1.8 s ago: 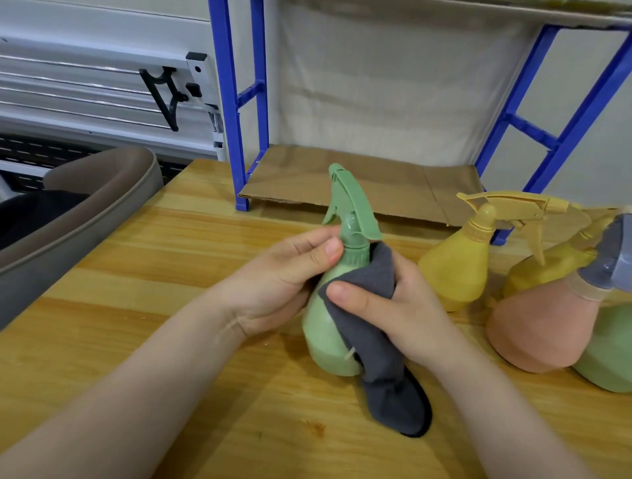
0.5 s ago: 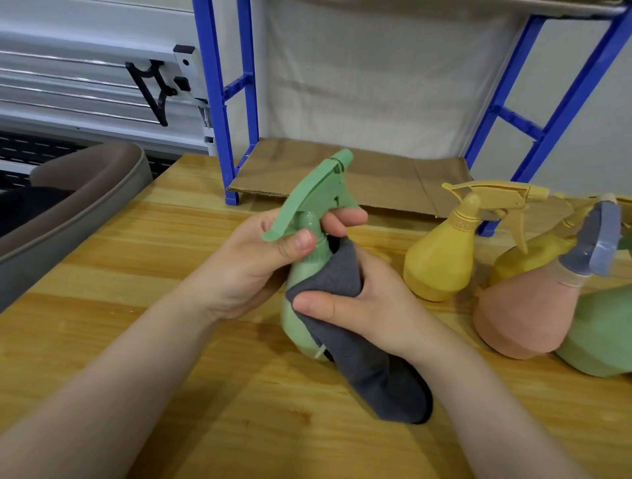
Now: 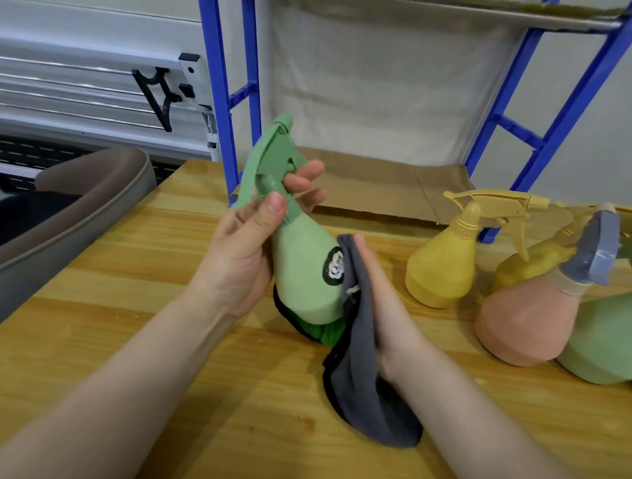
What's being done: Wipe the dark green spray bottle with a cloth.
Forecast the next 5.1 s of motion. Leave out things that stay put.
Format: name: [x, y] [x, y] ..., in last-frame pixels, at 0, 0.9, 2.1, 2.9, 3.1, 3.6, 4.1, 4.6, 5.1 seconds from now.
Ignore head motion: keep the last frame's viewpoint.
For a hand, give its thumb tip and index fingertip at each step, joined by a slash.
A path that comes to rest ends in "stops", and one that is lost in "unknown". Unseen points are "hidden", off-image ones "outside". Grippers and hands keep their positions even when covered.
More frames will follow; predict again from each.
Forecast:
light green spray bottle: [301, 252] [296, 249] [299, 256] [330, 267] [315, 249] [329, 241] [303, 264] [312, 295] [309, 309]
gray and green cloth: [357, 351] [349, 361] [383, 274] [369, 306] [360, 303] [365, 310] [349, 325] [370, 287] [365, 313]
left hand: [288, 192]/[308, 187] [291, 201]/[300, 192] [326, 230]/[316, 209] [338, 270]/[346, 251] [338, 250]/[333, 220] [336, 245]/[336, 222] [319, 219]/[311, 192] [328, 245]/[346, 244] [342, 257]/[345, 255]
right hand: [348, 235]/[302, 253] [341, 245]/[314, 269] [399, 205]/[378, 230] [359, 232]/[368, 241] [348, 242]/[348, 227] [359, 226]/[344, 252] [358, 232]/[346, 235] [361, 236]/[366, 213] [387, 233]/[377, 271]

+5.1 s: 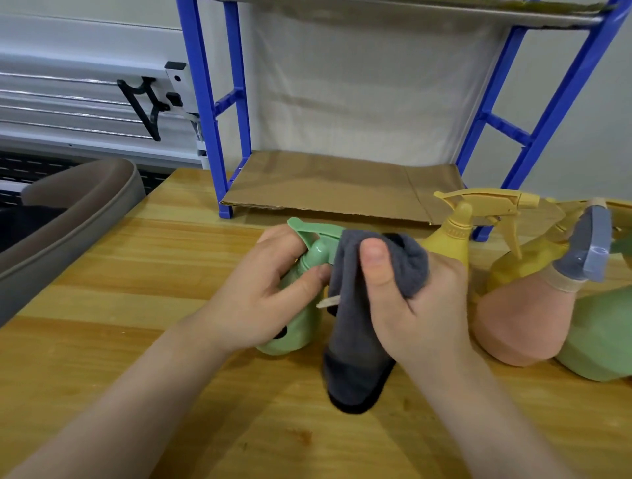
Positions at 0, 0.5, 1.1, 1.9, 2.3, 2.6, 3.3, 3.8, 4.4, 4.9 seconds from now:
light green spray bottle: [299, 318] [294, 306] [299, 298] [281, 290] [289, 287] [266, 255] [343, 241] [378, 250] stops
gray and green cloth: [355, 321] [340, 321] [364, 333] [365, 339] [373, 339] [379, 320] [429, 377] [454, 389] [472, 394] [418, 352]
left hand: [331, 263]/[335, 261] [322, 245]/[335, 230] [320, 249]/[333, 235] [296, 236]/[319, 231] [304, 236]/[316, 225] [284, 218]/[293, 205] [365, 198]/[365, 187] [397, 219]/[381, 194] [460, 355]/[474, 331] [434, 267]/[459, 270]
right hand: [374, 238]/[368, 277] [336, 245]/[338, 227] [334, 257]/[325, 264] [342, 268]/[330, 276] [347, 246]/[338, 263] [355, 235]/[365, 253] [412, 341]/[438, 354] [457, 346]/[475, 363] [499, 334]/[487, 334] [476, 360]/[482, 333]

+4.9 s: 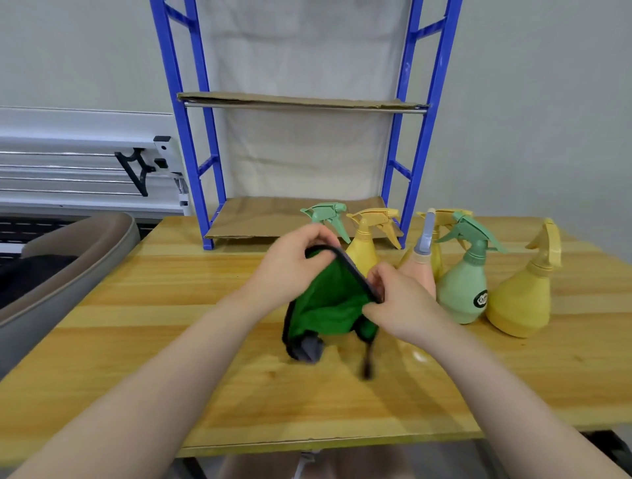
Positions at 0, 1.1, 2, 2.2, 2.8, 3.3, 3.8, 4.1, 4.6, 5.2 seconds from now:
gray and green cloth: [331, 301] [294, 234] [286, 356] [288, 353] [294, 359] [241, 359] [246, 353] [316, 358] [443, 373] [467, 384]
left hand: [332, 250]/[340, 248] [232, 161]/[235, 164] [222, 317]/[223, 324] [233, 311]/[231, 314] [258, 342]/[256, 332] [169, 318]/[185, 315] [233, 361]/[239, 327] [298, 367]/[306, 342] [435, 384]/[434, 350] [422, 356]/[428, 342]
right hand: [368, 305]/[368, 288] [377, 192]/[372, 185] [337, 318]/[330, 320] [342, 314]/[333, 312] [325, 311]/[320, 304] [213, 306]/[220, 306] [253, 360]/[252, 337] [337, 362]/[322, 339] [485, 386]/[452, 358] [467, 344]/[451, 332]

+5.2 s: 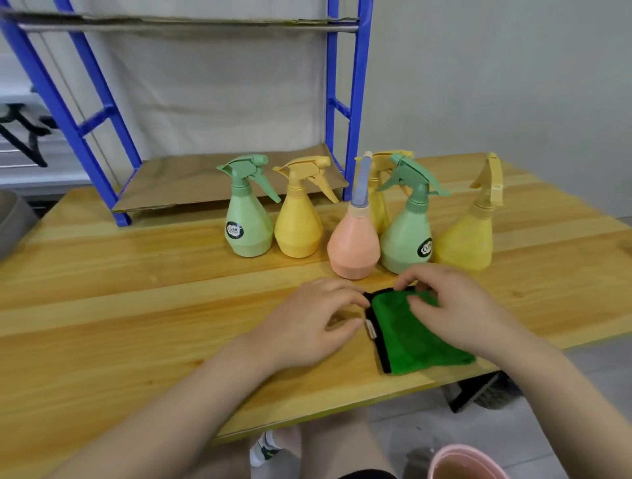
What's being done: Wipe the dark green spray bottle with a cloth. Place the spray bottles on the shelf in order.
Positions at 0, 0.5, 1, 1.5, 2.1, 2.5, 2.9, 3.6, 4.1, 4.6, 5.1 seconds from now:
light green spray bottle: [247, 217] [247, 217] [243, 214] [204, 204] [157, 147] [147, 151] stops
gray and green cloth: [413, 334] [427, 309] stops
yellow spray bottle: [298, 219] [298, 219] [298, 219] [298, 219] [298, 219] [298, 219] [298, 219] [298, 219] [287, 217] [235, 154] [228, 144]
left hand: [362, 319]/[370, 302] [222, 250]/[219, 241] [247, 248]/[229, 202] [217, 225]/[188, 192] [156, 169]/[141, 152] [146, 181]/[134, 155] [150, 207]/[151, 183] [276, 247]/[270, 211] [281, 240]/[269, 207] [224, 177]/[213, 156] [228, 176]/[219, 154]
right hand: [408, 299]/[392, 289] [260, 248]/[266, 218] [242, 243]/[252, 205] [209, 244]/[216, 193] [164, 175]/[173, 146] [170, 184]/[168, 150] [198, 212]/[195, 194] [285, 266]/[311, 222] [274, 249]/[299, 213] [232, 178]/[249, 153] [224, 166]/[236, 146]

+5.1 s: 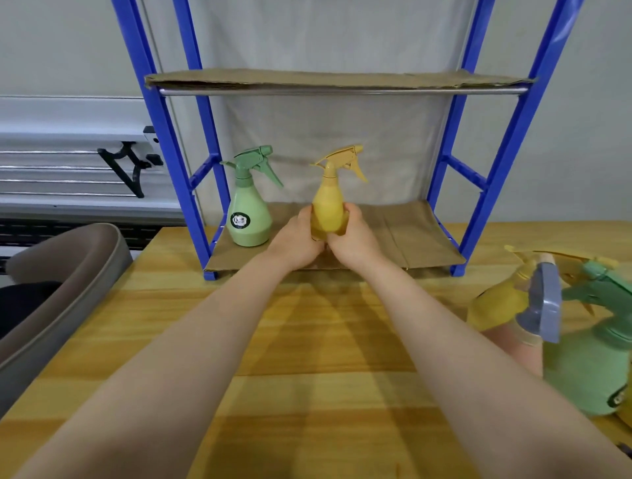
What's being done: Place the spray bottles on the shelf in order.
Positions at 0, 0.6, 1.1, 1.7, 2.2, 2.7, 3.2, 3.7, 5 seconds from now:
pink spray bottle: [518, 346] [518, 346] [518, 346] [484, 343] [432, 230] [415, 212] [417, 212] [410, 225] [410, 225]
left hand: [327, 241]/[319, 213] [345, 336]/[344, 296] [447, 412]/[439, 341] [464, 386]/[450, 329] [421, 263]/[405, 229] [400, 244]/[393, 219] [401, 245]/[393, 212] [429, 314]/[434, 300] [568, 411]/[560, 343]
right hand: [326, 231]/[338, 207] [370, 345]/[371, 298] [515, 442]/[509, 428] [497, 417]/[513, 349] [435, 266]/[445, 241] [419, 240]/[430, 219] [419, 247]/[434, 217] [464, 322]/[457, 318] [589, 426]/[631, 378]

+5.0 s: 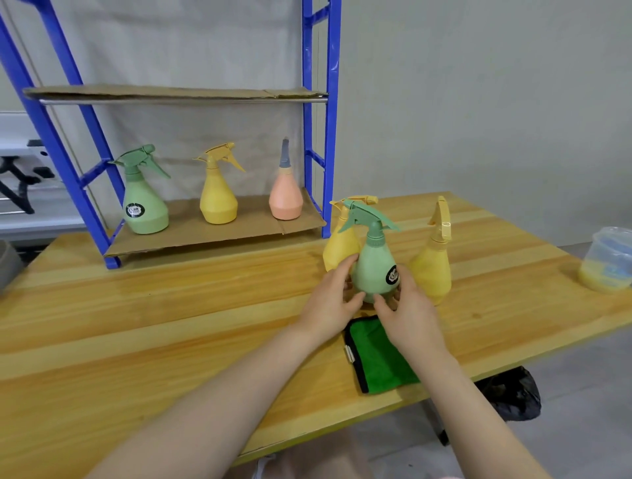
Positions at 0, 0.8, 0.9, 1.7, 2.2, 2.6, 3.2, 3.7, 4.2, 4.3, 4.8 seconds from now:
green spray bottle with darker nozzle: [375, 264] [211, 122] [180, 93] [105, 46] [101, 44] [97, 50] stops
yellow spray bottle: [432, 267] [432, 267] [432, 267] [432, 267] [432, 267] [432, 267] [432, 267] [432, 267] [429, 266] [430, 263] [365, 221]
left hand: [365, 291]/[358, 252] [194, 161]/[170, 106] [160, 129]/[136, 69] [75, 60]/[62, 34] [97, 78]/[83, 52] [138, 153]/[145, 123] [309, 282]/[320, 261] [389, 302]/[380, 272] [418, 290]/[407, 258] [418, 287]/[407, 255] [354, 257]/[341, 219]
right hand: [373, 295]/[393, 263] [197, 155]/[217, 121] [167, 122]/[188, 89] [90, 56]/[118, 49] [106, 67]/[119, 53] [167, 141]/[165, 119] [346, 283]/[341, 264] [447, 309]/[461, 282] [425, 293]/[448, 267] [426, 292]/[450, 265] [359, 258]/[385, 221]

